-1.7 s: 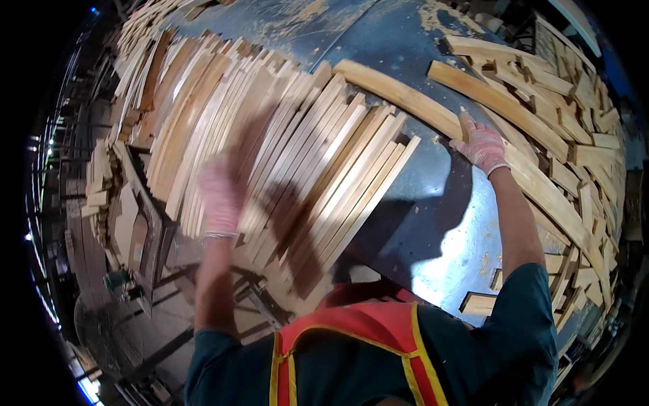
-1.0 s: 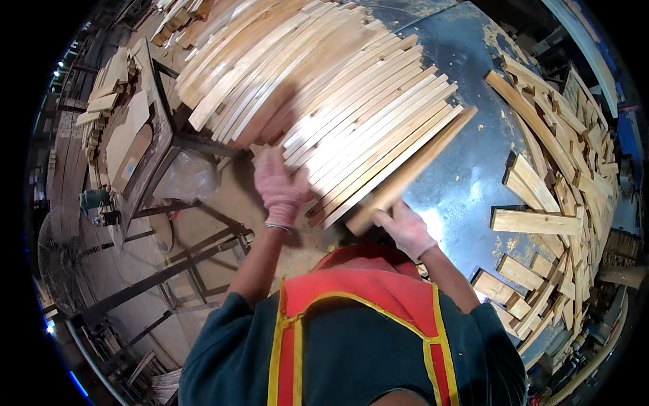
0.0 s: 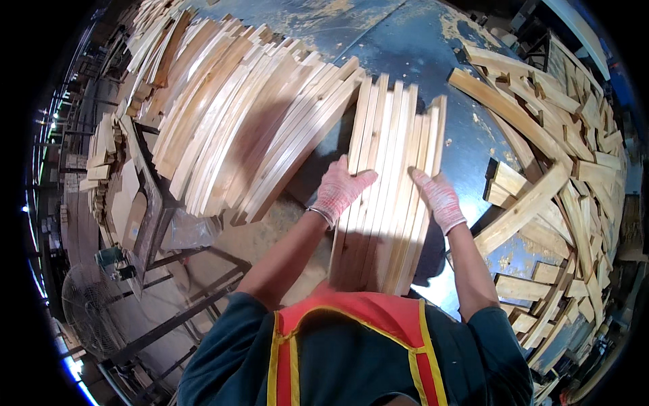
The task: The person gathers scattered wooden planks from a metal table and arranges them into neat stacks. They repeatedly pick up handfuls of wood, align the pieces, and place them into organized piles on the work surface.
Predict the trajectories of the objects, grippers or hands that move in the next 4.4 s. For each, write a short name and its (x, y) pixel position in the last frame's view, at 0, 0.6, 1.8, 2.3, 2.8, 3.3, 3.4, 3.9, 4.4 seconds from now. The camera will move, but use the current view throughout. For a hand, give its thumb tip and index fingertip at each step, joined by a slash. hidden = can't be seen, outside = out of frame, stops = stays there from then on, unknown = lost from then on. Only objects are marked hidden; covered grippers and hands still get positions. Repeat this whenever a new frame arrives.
wide bundle of knotty planks: (383, 183) (382, 193) (456, 255) stops
wide flat pale plank: hidden hidden (472, 237) (523, 324) (523, 370) (501, 400) outside hidden hidden
smooth pale plank: hidden hidden hidden (506, 231) (516, 249) (401, 169) (389, 164) (397, 208) (397, 208)
thin pale plank: hidden hidden hidden (549, 328) (549, 328) (549, 328) (549, 328) (555, 311) (533, 309)
left hand: (377, 174)/(341, 156) (343, 178)/(347, 143) (378, 280)/(386, 263) (500, 232)/(505, 195) (496, 251)/(508, 220) (384, 204)/(383, 178) (365, 198)/(362, 172) (406, 252)/(422, 231) (435, 307)/(451, 277)
right hand: (410, 173)/(421, 171) (425, 196)/(448, 167) (462, 276)/(486, 258) (487, 364)/(485, 358) (497, 382)/(503, 367) (476, 393)/(482, 390) (477, 402)/(481, 400) (531, 324)/(547, 322) (509, 312)/(517, 300)

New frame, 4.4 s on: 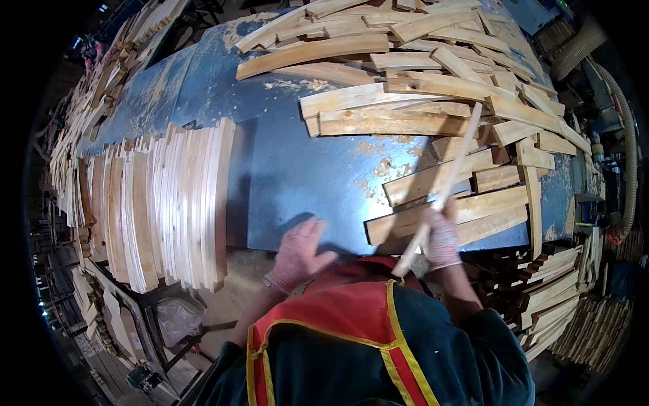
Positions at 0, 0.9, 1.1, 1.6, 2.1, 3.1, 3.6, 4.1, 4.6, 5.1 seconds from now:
thin pale plank: (442, 189) (227, 198) (227, 198) hidden hidden hidden hidden hidden hidden hidden
knotty yellowish plank: (392, 123) (396, 126) (377, 134) (209, 220) (209, 220) hidden hidden hidden hidden hidden
small bunch of yellowish planks: hidden hidden hidden hidden (212, 207) (189, 215) (188, 216) (173, 213) (264, 192) (241, 202)
left hand: (330, 257)/(320, 221) (265, 246)/(248, 219) (270, 234)/(256, 209) (248, 256)/(240, 245) (198, 274)/(208, 275) (160, 278)/(176, 270) (163, 248)/(177, 232) (174, 268)/(179, 239) (241, 296)/(239, 270) (206, 286)/(216, 283)
right hand: (427, 211)/(439, 193) (392, 130)/(392, 133) (370, 156)/(373, 152) (320, 96)/(317, 93) (242, 219)/(249, 204) (197, 203)/(211, 195) (175, 201)/(185, 203) (165, 218)/(172, 213) (262, 201)/(266, 195) (226, 216)/(242, 199)

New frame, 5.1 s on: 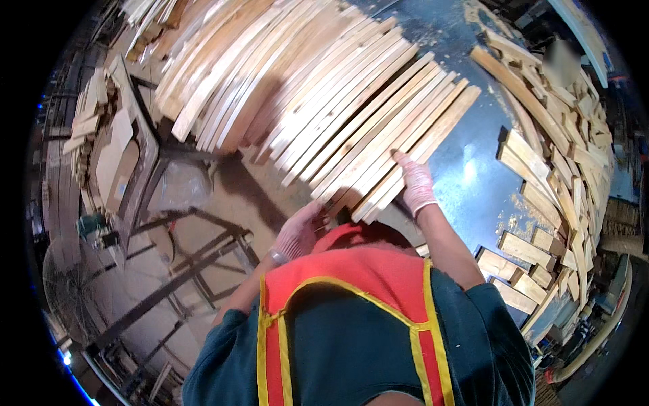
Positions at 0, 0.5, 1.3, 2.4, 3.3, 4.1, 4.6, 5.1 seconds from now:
small bunch of yellowish planks: (418, 154) (421, 142) (443, 126) (357, 113) (357, 113) (357, 113) hidden hidden
small bunch of pale slats: (377, 132) (394, 124) (257, 68) (244, 62) (244, 62) (244, 62) hidden hidden
broad pale board: (218, 71) (218, 71) (218, 71) (220, 67) (217, 56) (255, 54) (254, 43) hidden
bundle of knotty slats: hidden hidden (220, 47) (220, 47) (220, 47) (228, 54) (257, 52) (256, 30)
left hand: (314, 202)/(325, 206) (352, 183)/(353, 142) (257, 127)/(246, 98) (188, 122)/(186, 119) (174, 111)/(186, 112) (190, 65)/(185, 55) (212, 66)/(211, 59) (218, 31)/(218, 28)
right hand: (393, 153)/(405, 148) (395, 155)/(414, 147) (459, 130)/(462, 117) (296, 100)/(340, 84) (212, 65)/(223, 60) (235, 81)/(256, 65) (224, 73)/(246, 82) (237, 30)/(267, 35)

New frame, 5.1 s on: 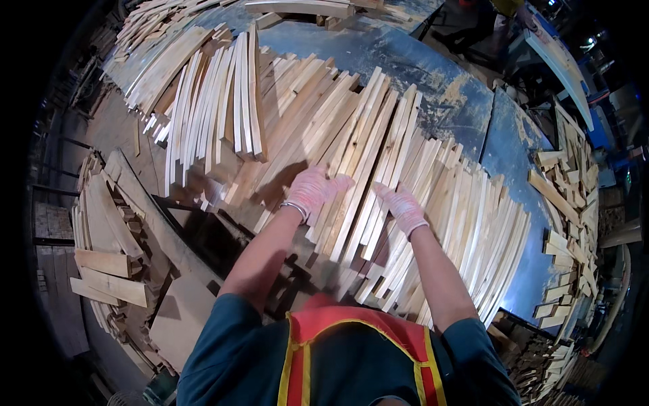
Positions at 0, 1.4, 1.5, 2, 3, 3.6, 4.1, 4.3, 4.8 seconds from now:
bundle of knotty slats: (365, 167) (367, 174) (363, 170) (358, 149) (347, 151) (386, 48) (363, 25) (362, 20) (332, 13)
large bundle of curved slats: (215, 104) (215, 104) (215, 104) (215, 104) (215, 104) (215, 104) (215, 104) (215, 104) (213, 121)
left hand: (349, 183)/(323, 164) (355, 245)/(338, 211) (347, 236)/(334, 200) (322, 241)/(315, 207) (297, 210)/(287, 191) (369, 66)/(356, 64) (340, 48)/(341, 43) (344, 42)/(341, 36) (179, 89)/(171, 97)
right hand: (374, 185)/(391, 184) (368, 190)/(395, 184) (362, 183)/(391, 178) (364, 179)/(359, 180) (328, 220)/(344, 199) (381, 75)/(392, 76) (352, 51)/(357, 45) (349, 57)/(353, 50) (279, 115)/(284, 108)

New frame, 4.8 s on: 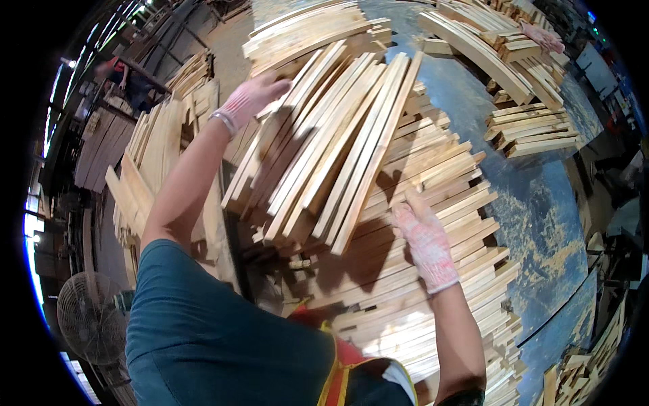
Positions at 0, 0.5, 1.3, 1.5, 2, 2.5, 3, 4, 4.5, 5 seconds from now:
large bundle of curved slats: (324, 142) (330, 149) (367, 201) (364, 211) (454, 232) (470, 242) (551, 197) (552, 188) stops
bundle of whitish slats: hidden hidden hidden hidden hidden hidden hidden (441, 394) (432, 387) (431, 325)
left hand: (301, 85)/(291, 84) (273, 164)/(287, 155) (299, 249)/(307, 226) (280, 275)/(280, 250) (371, 265)/(377, 233) (413, 283)/(417, 217) (534, 176)/(526, 160) (380, 351)/(406, 334) outside/(395, 388) (399, 363)/(396, 323)
right hand: (394, 212)/(407, 193) (358, 221)/(379, 211) (408, 240)/(400, 226) (404, 262)/(400, 246) (468, 307)/(493, 284) (455, 313)/(478, 302) (546, 234)/(545, 237) outside outside (419, 365)/(430, 365)

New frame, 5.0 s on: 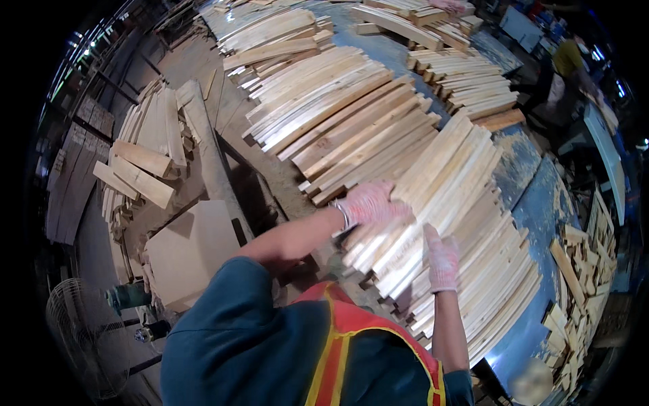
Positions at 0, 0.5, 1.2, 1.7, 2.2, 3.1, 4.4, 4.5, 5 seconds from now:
bundle of whitish slats: (421, 198) (393, 193) (386, 167) (416, 210) stops
large bundle of aligned planks: (485, 284) (485, 284) (485, 284) (485, 284) (469, 288) (513, 244) (521, 153) stops
narrow pale plank: hidden hidden hidden hidden hidden hidden (530, 260) (525, 266) (476, 248)
orange-brown curved plank: (567, 271) (567, 271) (567, 271) (567, 271) (567, 271) (567, 271) (567, 271) (567, 271) (533, 290)
left hand: (409, 213)/(391, 192) (327, 171)/(341, 151) (371, 160)/(360, 136) (351, 165)/(347, 138) (388, 293)/(394, 299) (486, 273)/(467, 245) (524, 276)/(517, 265) (519, 286)/(513, 275) (453, 276)/(456, 263)
right hand: (427, 229)/(438, 243) (395, 211)/(407, 232) (387, 171)/(387, 195) (484, 262)/(485, 254) (478, 333)/(480, 329) (526, 293)/(525, 287) (531, 292)/(533, 280) (538, 291)/(537, 283) (531, 286)/(528, 283)

